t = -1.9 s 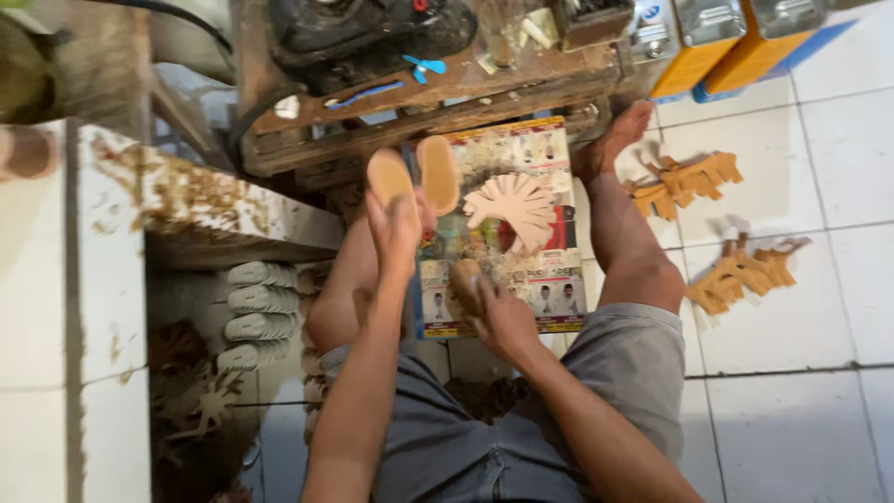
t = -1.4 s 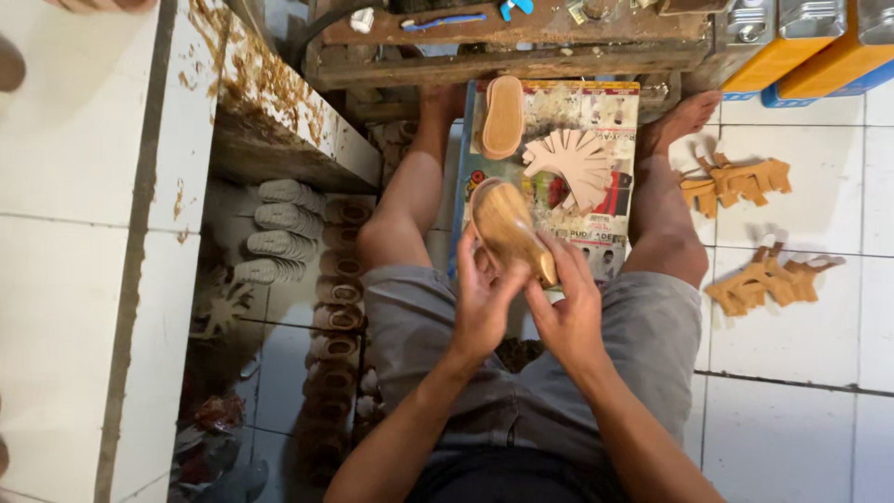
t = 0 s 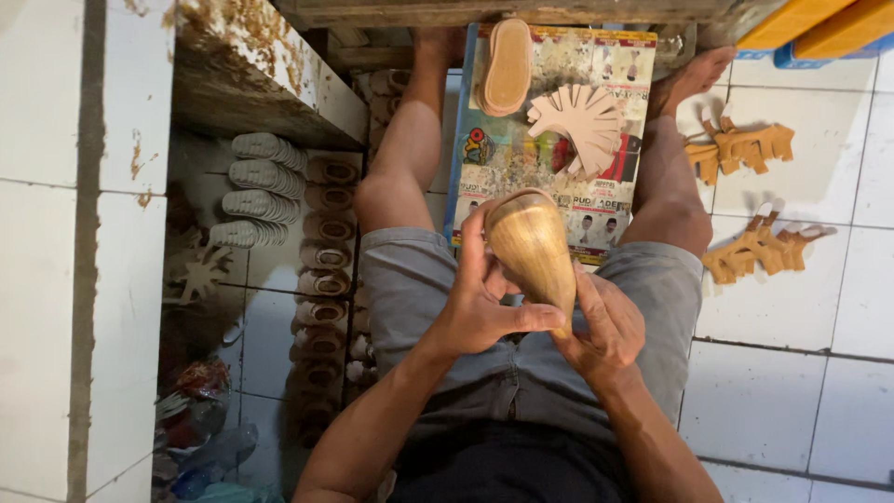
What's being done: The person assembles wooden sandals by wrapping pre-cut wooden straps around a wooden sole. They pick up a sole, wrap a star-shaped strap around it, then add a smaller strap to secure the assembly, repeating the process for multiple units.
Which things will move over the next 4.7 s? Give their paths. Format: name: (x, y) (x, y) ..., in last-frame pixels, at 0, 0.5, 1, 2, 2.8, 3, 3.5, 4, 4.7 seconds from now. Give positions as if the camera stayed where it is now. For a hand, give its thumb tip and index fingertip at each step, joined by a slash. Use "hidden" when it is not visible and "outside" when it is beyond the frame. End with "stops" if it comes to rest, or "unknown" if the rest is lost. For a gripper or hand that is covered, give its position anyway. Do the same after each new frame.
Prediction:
wooden shoe last: (535, 253) (500, 232) (554, 201) (624, 235) (562, 237) (572, 319) (534, 373) (523, 449) (509, 489)
tan sandal sole: (517, 200) hidden hidden (625, 175) hidden hidden hidden hidden hidden
star-shaped beige strap piece: (578, 124) (578, 124) (572, 116) (701, 238) (692, 244) (566, 288) (530, 338) (511, 416) (502, 448)
left hand: (554, 319)/(507, 198) (514, 264)/(472, 190) (569, 209)/(539, 159) (638, 324)/(607, 173) (575, 262)/(540, 183) (575, 341)/(572, 236) (542, 420)/(538, 298) outside/(523, 365) outside/(505, 401)
right hand: (546, 298)/(576, 264) (537, 284)/(555, 238) (580, 118)/(584, 105) (602, 289)/(667, 261) (680, 283)/(709, 263) (626, 316)/(630, 295) (556, 359)/(610, 270) (539, 422)/(525, 378) (519, 459)/(516, 423)

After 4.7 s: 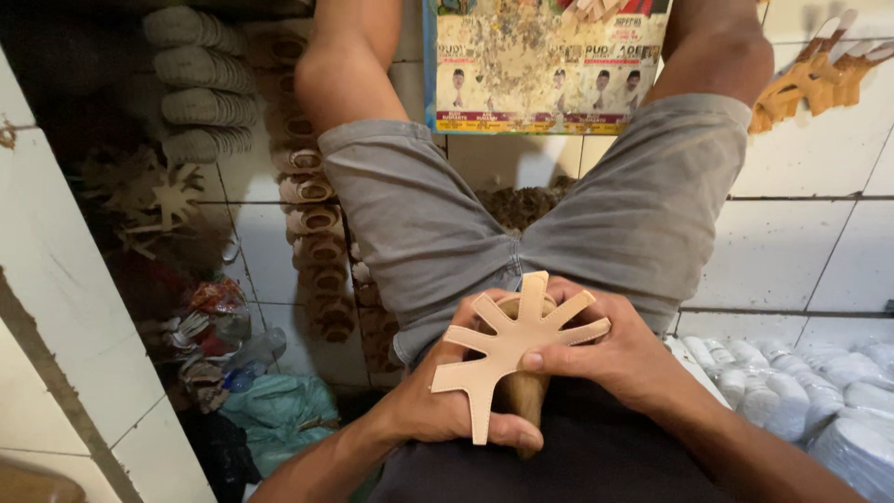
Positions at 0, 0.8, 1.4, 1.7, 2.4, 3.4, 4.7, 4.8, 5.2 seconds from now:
wooden shoe last: (524, 387) (524, 391) (522, 390) (518, 395) (520, 392) (527, 399) (524, 398) (522, 400) (498, 411)
star-shaped beige strap piece: (514, 344) (519, 342) (521, 332) (516, 338) (521, 333) (527, 342) (523, 343) (520, 345) (479, 371)
left hand: (521, 443)/(513, 301) (501, 378)/(515, 315) (511, 354)/(508, 313) (507, 362)/(503, 317) (509, 354)/(510, 313) (518, 368)/(516, 318) (514, 372)/(510, 319) (508, 374)/(504, 321) (466, 387)/(451, 331)
right hand: (533, 358)/(527, 320) (533, 360)/(522, 319) (535, 352)/(517, 309) (533, 358)/(516, 316) (531, 357)/(519, 322) (537, 364)/(532, 330) (534, 369)/(515, 321) (531, 373)/(513, 310) (527, 377)/(521, 365)

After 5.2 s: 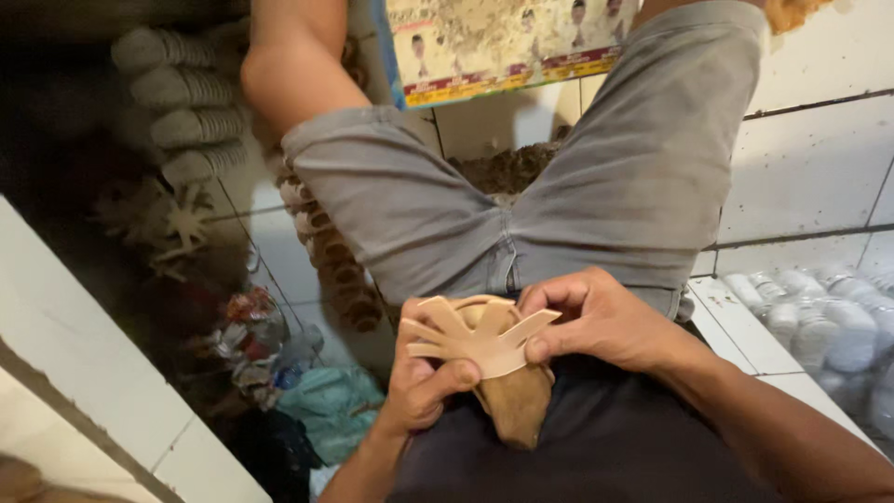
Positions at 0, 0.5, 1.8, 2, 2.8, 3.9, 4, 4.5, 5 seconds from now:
wooden shoe last: (508, 388) (498, 391) (542, 385) (551, 384) (578, 374) (587, 378) (588, 382) (566, 379) (541, 396)
tan sandal sole: (538, 366) (531, 365) hidden hidden (574, 279) (590, 298) (596, 300) (575, 286) hidden
star-shaped beige strap piece: (483, 351) (470, 354) (538, 320) (552, 319) (593, 325) (607, 337) (609, 343) (579, 333) (544, 354)
left hand: (472, 370)/(452, 313) (457, 372)/(439, 315) (528, 356)/(522, 292) (540, 358)/(535, 284) (517, 306)/(536, 305) (544, 324)/(556, 324) (541, 333)/(555, 321) (525, 361)/(540, 232) (537, 356)/(524, 302)
right hand: (532, 351)/(528, 338) (533, 334)/(529, 344) (558, 354)/(537, 269) (565, 338)/(543, 283) (621, 335)/(586, 267) (658, 339)/(617, 290) (658, 350)/(623, 294) (604, 372)/(576, 261) (574, 315)/(549, 281)

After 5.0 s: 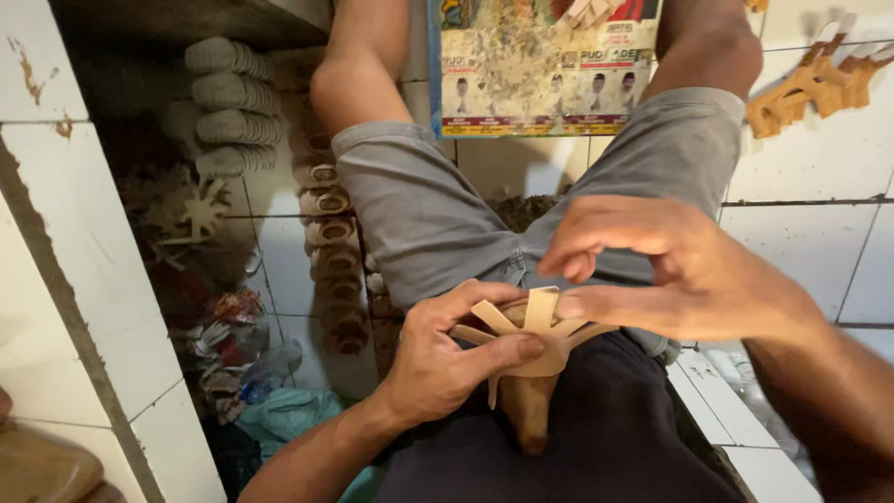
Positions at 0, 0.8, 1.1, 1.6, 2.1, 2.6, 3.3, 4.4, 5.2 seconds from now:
wooden shoe last: (528, 388) (526, 388) (525, 384) (524, 392) (536, 410) (522, 384) (502, 394) (514, 386) (527, 413)
tan sandal sole: hidden hidden hidden hidden hidden (515, 332) (485, 330) (516, 315) hidden
star-shaped beige strap piece: (536, 344) (540, 358) (536, 352) (543, 368) (545, 415) (531, 367) (486, 371) (510, 359) (537, 404)
left hand: (529, 349)/(523, 302) (529, 369)/(527, 317) (526, 362)/(520, 313) (535, 381)/(529, 325) (534, 444)/(523, 384) (518, 385)/(510, 314) (466, 377)/(469, 326) (502, 364)/(500, 313) (517, 427)/(530, 363)
right hand: (569, 304)/(550, 272) (537, 299)/(548, 304) (555, 313)/(548, 283) (574, 341)/(552, 317) (574, 416)/(559, 384) (611, 332)/(543, 305) (516, 328)/(514, 333) (549, 306)/(543, 308) (561, 364)/(478, 311)

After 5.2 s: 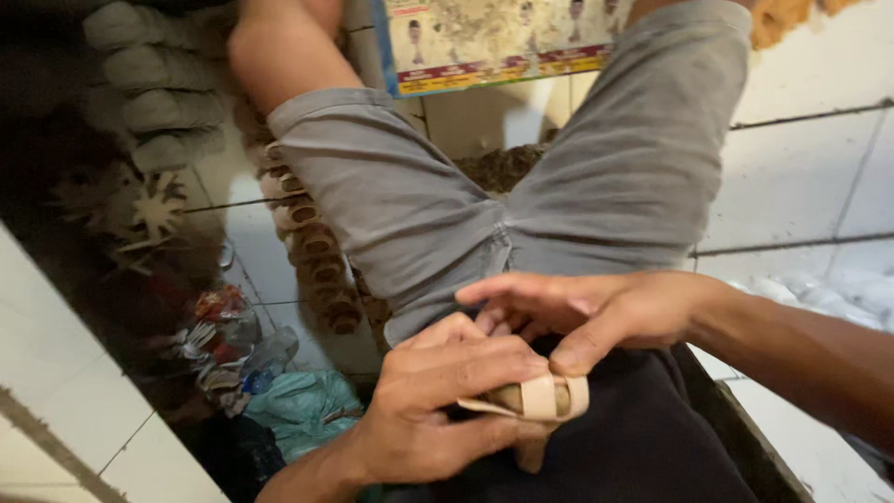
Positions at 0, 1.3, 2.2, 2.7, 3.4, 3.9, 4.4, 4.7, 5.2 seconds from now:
wooden shoe last: (528, 416) (525, 391) (510, 403) (513, 292) (556, 131) outside outside outside outside
tan sandal sole: hidden (538, 306) (531, 339) (524, 302) (542, 145) hidden hidden hidden hidden
star-shaped beige strap piece: (539, 405) (525, 362) (505, 396) (521, 243) (550, 70) outside outside outside outside
left hand: (519, 429)/(526, 362) (500, 317)/(532, 214) (516, 343)/(558, 309) (531, 272)/(529, 232) (507, 119)/(528, 47) (487, 32)/outside (476, 84)/(419, 16) (421, 105)/(374, 79) (529, 65)/(528, 45)
right hand: (562, 363)/(463, 299) (587, 352)/(552, 202) (576, 397)/(534, 230) (577, 213)/(501, 184) (590, 122)/(557, 128) (778, 17)/(746, 21) outside outside outside

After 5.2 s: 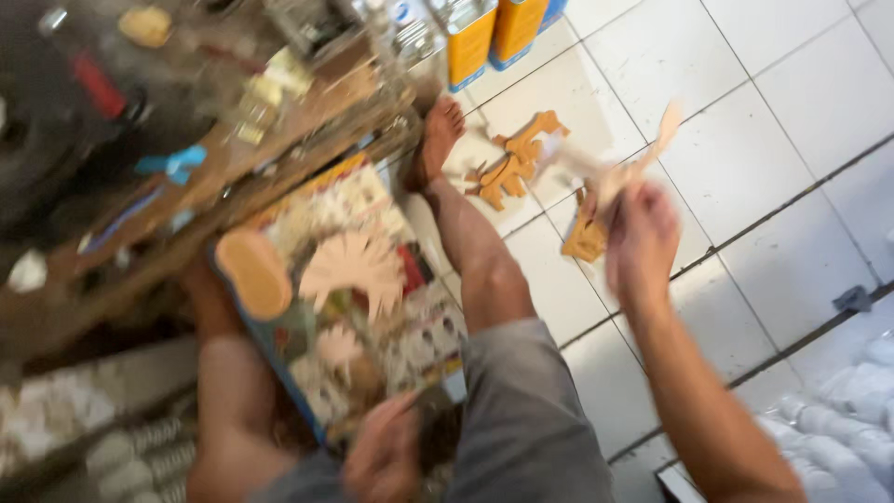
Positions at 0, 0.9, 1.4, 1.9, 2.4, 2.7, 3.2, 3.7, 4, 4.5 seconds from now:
wooden shoe last: (353, 366) (353, 366) (353, 366) (353, 366) (343, 359) (342, 402) (392, 414) (410, 437) (409, 501) (391, 500)
tan sandal sole: hidden hidden hidden hidden hidden (340, 407) (390, 457) hidden hidden hidden
star-shaped beige strap piece: (338, 345) (338, 345) (338, 345) (338, 345) (339, 345) (306, 387) (347, 415) (371, 440) outside outside
small tan ankle strap: (615, 175) (434, 463) (443, 479) (425, 439) (474, 430) (473, 436) (468, 423) (449, 427) (446, 489) (426, 485)
left hand: (402, 418)/(397, 400) outside outside (402, 500)/(411, 492) (359, 352)/(293, 341) (324, 405)/(328, 369) (367, 449)/(369, 414) (411, 472)/(406, 431) outside/(387, 497) outside/(367, 502)
right hand: (630, 174)/(616, 176) (488, 492)/(456, 446) outside/(431, 438) outside/(432, 494) (488, 482)/(494, 459) (488, 477)/(492, 456) (465, 482)/(471, 474) (440, 501)/(432, 455) outside outside

